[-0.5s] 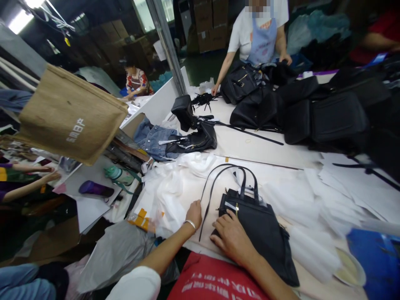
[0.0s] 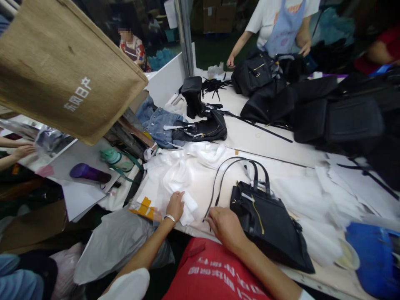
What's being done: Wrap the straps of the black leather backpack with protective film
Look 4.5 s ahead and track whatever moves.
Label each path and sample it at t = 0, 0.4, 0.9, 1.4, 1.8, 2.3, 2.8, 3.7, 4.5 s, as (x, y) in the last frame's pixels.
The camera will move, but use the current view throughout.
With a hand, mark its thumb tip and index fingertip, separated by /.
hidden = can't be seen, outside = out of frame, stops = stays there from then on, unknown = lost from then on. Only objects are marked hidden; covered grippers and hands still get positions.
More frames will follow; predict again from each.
white protective film piece: (189, 207) (186, 206) (186, 202) (189, 201) (195, 206) (197, 202) (197, 204) (200, 201) (200, 205)
left hand: (181, 202)/(184, 192) (178, 199)/(182, 189) (177, 195)/(181, 184) (180, 193)/(183, 182) (191, 203)/(192, 206) (193, 204)/(196, 198) (197, 205)/(194, 206) (201, 202)/(196, 202) (200, 201)/(200, 198)
right hand: (209, 218)/(211, 218) (194, 208)/(196, 204) (200, 206)/(198, 206) (197, 208)/(201, 209) (198, 209)/(201, 210) (202, 201)/(203, 206) (202, 200)/(205, 207) (205, 198)/(205, 203) (202, 201)/(203, 206)

